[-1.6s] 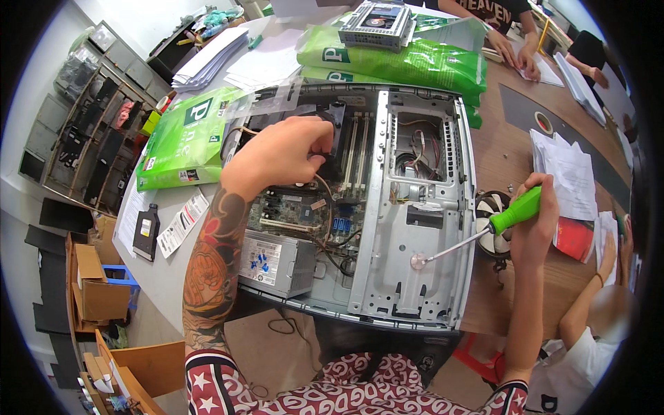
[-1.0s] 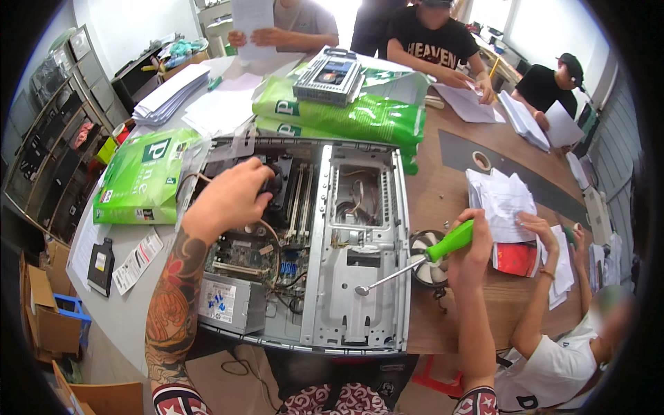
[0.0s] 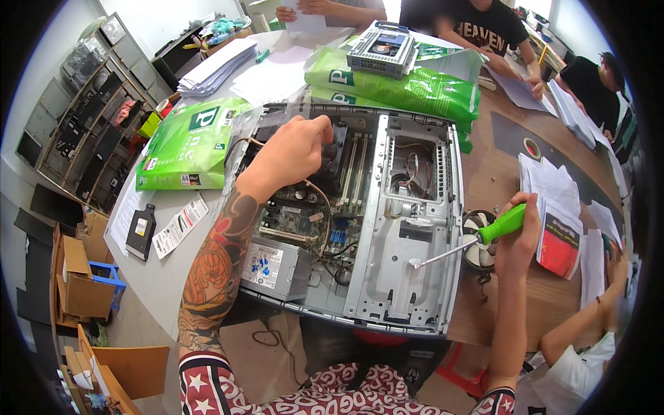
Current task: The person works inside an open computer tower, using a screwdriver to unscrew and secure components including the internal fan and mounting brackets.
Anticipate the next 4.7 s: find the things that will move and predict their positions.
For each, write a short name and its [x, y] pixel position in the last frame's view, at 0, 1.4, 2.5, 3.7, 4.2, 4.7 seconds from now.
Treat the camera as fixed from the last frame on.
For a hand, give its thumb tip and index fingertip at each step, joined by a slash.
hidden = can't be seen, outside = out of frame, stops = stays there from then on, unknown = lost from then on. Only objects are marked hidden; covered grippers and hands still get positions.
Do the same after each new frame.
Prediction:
green-handled screwdriver: [478, 239] [459, 225] [450, 226] [451, 227] [451, 226] [469, 221]
left hand: [317, 137]/[324, 138] [302, 101]/[310, 94] [313, 149]/[322, 140] [299, 134]/[319, 129] [300, 136]/[321, 133] [322, 143]/[340, 141]
right hand: [536, 196]/[514, 199] [515, 191]/[498, 201] [493, 197]/[489, 202] [502, 196]/[490, 205] [498, 197]/[488, 205] [511, 196]/[501, 200]

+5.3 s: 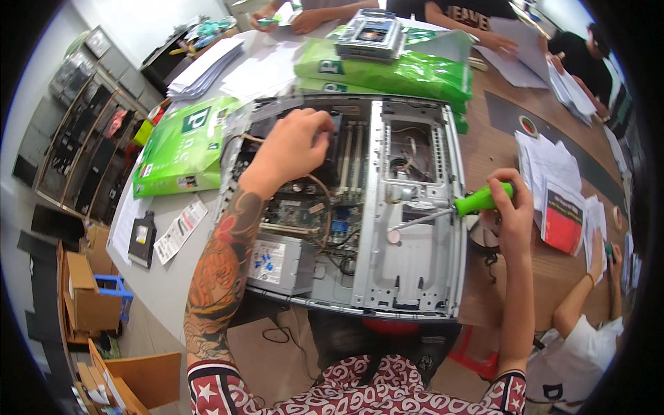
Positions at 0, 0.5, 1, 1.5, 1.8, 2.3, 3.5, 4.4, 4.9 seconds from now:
green-handled screwdriver: [455, 209] [452, 210] [443, 211] [438, 209] [438, 208] [439, 209] [433, 208] [442, 208] [452, 208]
round cooling fan with white blades: [485, 226] [485, 226] [485, 226] [485, 226] [485, 226] [485, 226] [487, 193] [489, 186] [489, 186]
left hand: [321, 136]/[326, 130] [393, 221]/[399, 206] [390, 230]/[390, 222] [388, 225]/[389, 216] [389, 225]/[389, 214] [389, 226]/[389, 216] [382, 227]/[387, 216] [388, 224]/[392, 218] [395, 224]/[402, 218]
right hand: [492, 182]/[491, 184] [493, 181]/[492, 184] [539, 167]/[529, 151] [543, 193]/[542, 201] [528, 178]/[533, 183] [531, 186]/[520, 172] [479, 227]/[490, 164] [541, 199]/[531, 226] [470, 222]/[472, 193]

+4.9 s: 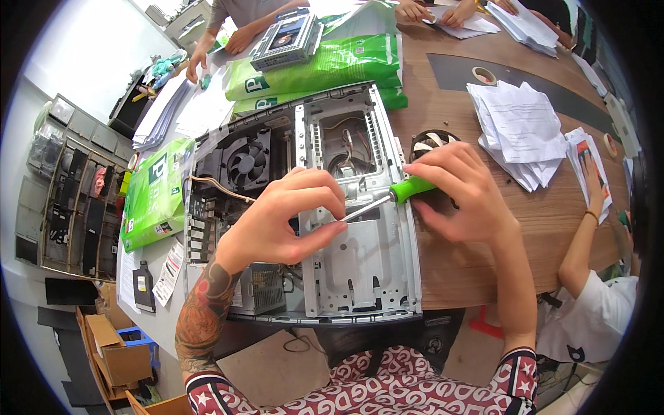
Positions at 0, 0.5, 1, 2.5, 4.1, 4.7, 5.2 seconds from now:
green-handled screwdriver: [393, 195] [424, 185] [418, 209] [420, 222] [417, 232] [456, 218] [470, 221]
left hand: [333, 228]/[336, 222] [330, 218]/[336, 204] [312, 204]/[318, 209] [333, 256]/[361, 238] [337, 262]/[354, 251] [334, 256]/[350, 243] [323, 256]/[341, 242]
right hand: [425, 202]/[414, 173] [450, 191]/[446, 171] [450, 210]/[442, 192] [455, 224]/[447, 205] [415, 231]/[462, 225] [463, 187]/[471, 185] [493, 184]/[494, 184]

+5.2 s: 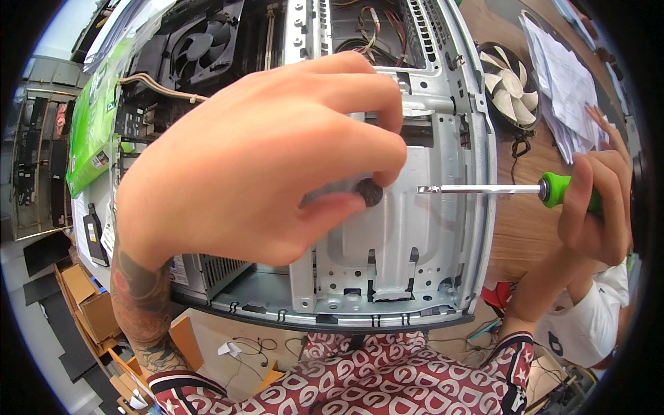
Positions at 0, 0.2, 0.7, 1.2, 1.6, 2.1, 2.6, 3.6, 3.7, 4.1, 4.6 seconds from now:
green-handled screwdriver: [541, 189] [527, 185] [508, 203] [509, 196] [505, 183] [521, 189] [523, 191] [505, 194] [489, 197] [485, 196] [493, 190]
left hand: [322, 200]/[362, 181] [324, 207]/[363, 180] [337, 210]/[363, 180] [342, 204]/[357, 182] [340, 200]/[352, 180] [342, 206]/[350, 182] [346, 202]/[357, 179] [349, 196]/[353, 176] [343, 199]/[349, 176] [344, 200]/[350, 177] [340, 202]/[345, 180]
right hand: [583, 156]/[583, 156] [578, 154]/[578, 151] [564, 170]/[569, 162] [556, 160]/[563, 161] [544, 142]/[558, 155] [558, 152]/[570, 168] [564, 156]/[572, 174] [555, 160]/[558, 175] [540, 161]/[543, 176] [533, 158]/[538, 175] [536, 162]/[545, 174]

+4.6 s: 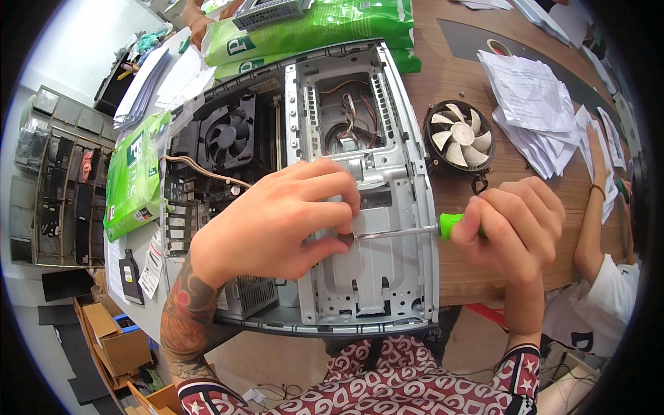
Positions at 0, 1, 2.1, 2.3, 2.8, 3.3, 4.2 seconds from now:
green-handled screwdriver: [439, 227] [452, 223] [461, 218] [440, 226] [457, 226] [461, 226] [455, 220]
silver coin cell battery: [347, 238] [349, 240] [345, 241] [346, 241] [351, 237] [361, 239] [360, 232]
left hand: [334, 249]/[334, 234] [335, 250]/[339, 234] [337, 252]/[338, 236] [337, 250]/[339, 233] [338, 248]/[340, 231] [349, 249]/[353, 230] [351, 243]/[354, 226]
right hand: [474, 197]/[484, 204] [490, 189]/[498, 200] [499, 186]/[504, 196] [477, 193]/[486, 202] [493, 191]/[500, 199] [498, 190]/[507, 200] [489, 184]/[500, 196]

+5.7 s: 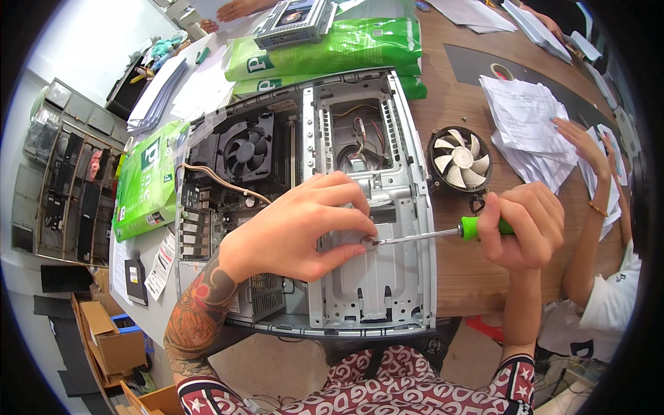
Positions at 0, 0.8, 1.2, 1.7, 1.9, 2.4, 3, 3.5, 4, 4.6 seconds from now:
green-handled screwdriver: [461, 230] [466, 228] [483, 224] [430, 222] [396, 238] [416, 228] [422, 206] [439, 217] [428, 240] [424, 239]
left hand: [352, 248]/[367, 240] [362, 254]/[369, 237] [351, 251]/[362, 235] [356, 246]/[356, 235] [356, 253]/[361, 238] [364, 252]/[364, 234] [358, 255]/[364, 237] [373, 257]/[378, 235] [370, 257]/[374, 237] [372, 255]/[377, 230]
right hand: [491, 192]/[500, 209] [497, 189]/[505, 204] [490, 185]/[514, 189] [392, 182]/[401, 172] [391, 157]/[400, 122] [518, 115]/[506, 187] [378, 136]/[429, 181] [395, 177]/[449, 207] [376, 229]/[428, 245] [372, 216]/[416, 239]

